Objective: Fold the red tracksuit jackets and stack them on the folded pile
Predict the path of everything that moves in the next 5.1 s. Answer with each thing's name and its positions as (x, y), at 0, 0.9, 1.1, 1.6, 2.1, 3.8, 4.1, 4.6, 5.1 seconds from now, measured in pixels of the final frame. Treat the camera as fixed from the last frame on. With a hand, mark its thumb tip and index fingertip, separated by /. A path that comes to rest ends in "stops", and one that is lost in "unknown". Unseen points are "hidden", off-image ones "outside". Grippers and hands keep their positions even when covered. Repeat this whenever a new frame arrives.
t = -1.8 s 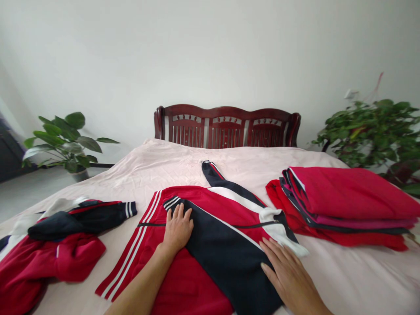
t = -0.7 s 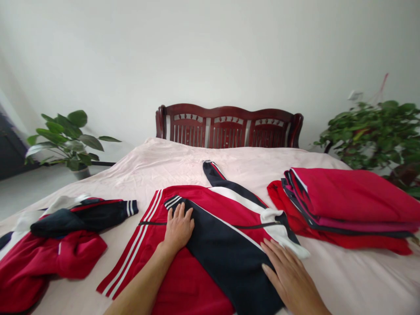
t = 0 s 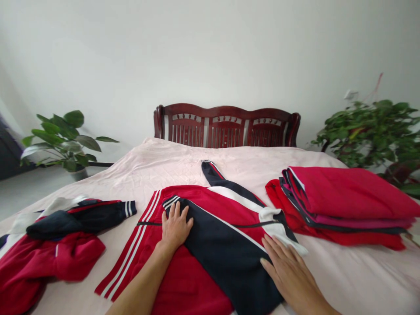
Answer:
red, navy and white tracksuit jacket: (207, 241) (207, 240) (207, 239) (208, 236) (207, 234) (210, 230) (210, 230) (209, 230) (205, 231)
left hand: (191, 217)/(188, 206) (188, 213)/(186, 203) (185, 211)/(185, 202) (184, 210)/(185, 202) (184, 209)/(184, 203) (182, 208)/(184, 203) (182, 208)/(184, 203) (182, 208)/(184, 203) (160, 196)/(172, 195)
right hand: (262, 260)/(261, 241) (241, 255)/(238, 233) (241, 255)/(237, 234) (239, 200)/(238, 195) (225, 192)/(224, 189) (235, 175)/(235, 178) (214, 200)/(213, 196) (215, 182)/(214, 172) (221, 227)/(204, 220)

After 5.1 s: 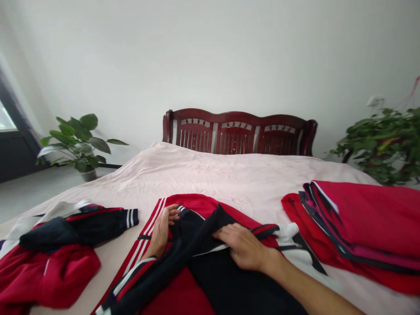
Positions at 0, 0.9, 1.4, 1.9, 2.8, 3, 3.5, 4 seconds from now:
red, navy and white tracksuit jacket: (213, 254) (214, 256) (221, 254) (219, 253) (218, 255) (217, 256) (215, 257) (211, 263)
right hand: (233, 249)/(212, 239) (268, 226)/(255, 222) (271, 220)/(268, 218) (273, 215)/(267, 213) (282, 217)/(272, 209) (257, 206)/(249, 199) (228, 215)/(227, 204) (243, 227)/(244, 215)

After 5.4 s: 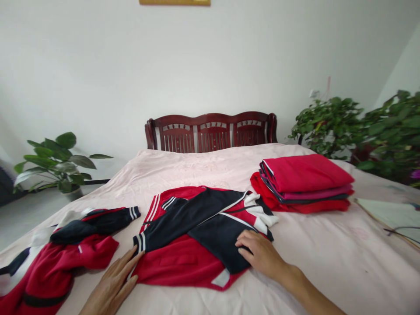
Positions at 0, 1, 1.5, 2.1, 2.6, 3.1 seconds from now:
red, navy and white tracksuit jacket: (200, 234) (198, 232) (199, 227) (201, 221) stops
left hand: (134, 276)/(142, 252) (153, 229)/(150, 228) (184, 224)/(188, 218) (181, 239)/(182, 245) stops
right hand: (241, 248)/(235, 247) (218, 236)/(209, 233) (193, 253)/(193, 214) (215, 162)/(215, 167) (218, 202)/(215, 195) (209, 205)/(209, 203)

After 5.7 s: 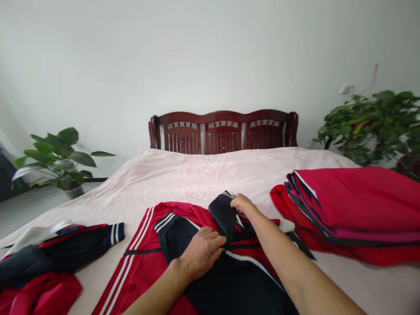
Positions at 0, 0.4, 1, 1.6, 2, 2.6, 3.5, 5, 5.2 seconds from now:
red, navy and white tracksuit jacket: (209, 261) (213, 262) (217, 255) (215, 254) (208, 259) (203, 291) (206, 286) (200, 289) (198, 287)
left hand: (225, 247)/(224, 250) (223, 230)/(228, 225) (211, 186)/(208, 183) (172, 213)/(173, 208) (152, 241)/(153, 226) outside/(121, 292) outside/(109, 306) outside outside

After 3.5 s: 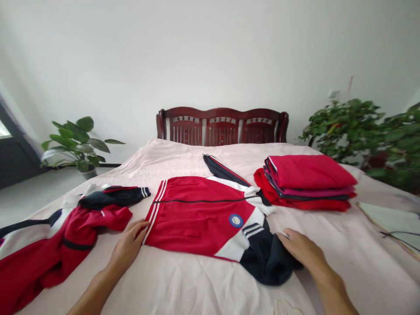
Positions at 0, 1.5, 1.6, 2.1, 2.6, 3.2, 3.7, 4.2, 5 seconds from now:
red, navy and white tracksuit jacket: (205, 214) (201, 214) (200, 212) (201, 201) stops
left hand: (146, 228)/(149, 223) (139, 240)/(143, 238) (139, 234)/(142, 232) (150, 202)/(152, 202) (166, 201)/(169, 199) (181, 220)/(184, 208) (182, 220)/(184, 208) (181, 220)/(184, 208) (203, 226)/(208, 222)
right hand: (279, 229)/(286, 242) (254, 257)/(241, 254) (249, 241)/(241, 246) (233, 202)/(230, 204) (226, 204)/(222, 203) (232, 208)/(226, 205) unknown

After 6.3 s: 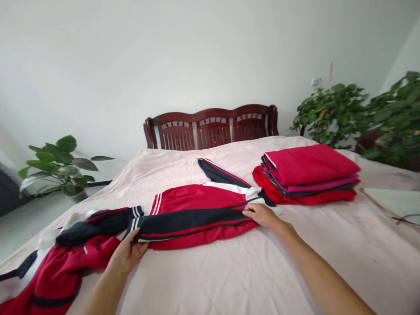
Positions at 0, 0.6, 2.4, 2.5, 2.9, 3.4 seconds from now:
left hand: (141, 230)/(143, 227) (138, 229)/(140, 231) (140, 228)/(138, 229) (140, 228)/(137, 229) (140, 230)/(136, 227) (173, 239)/(175, 222)
right hand: (244, 210)/(245, 213) (248, 222)/(247, 219) (229, 215)/(229, 213) (230, 211)/(231, 213) (233, 209)/(236, 213) (222, 230)/(216, 216)

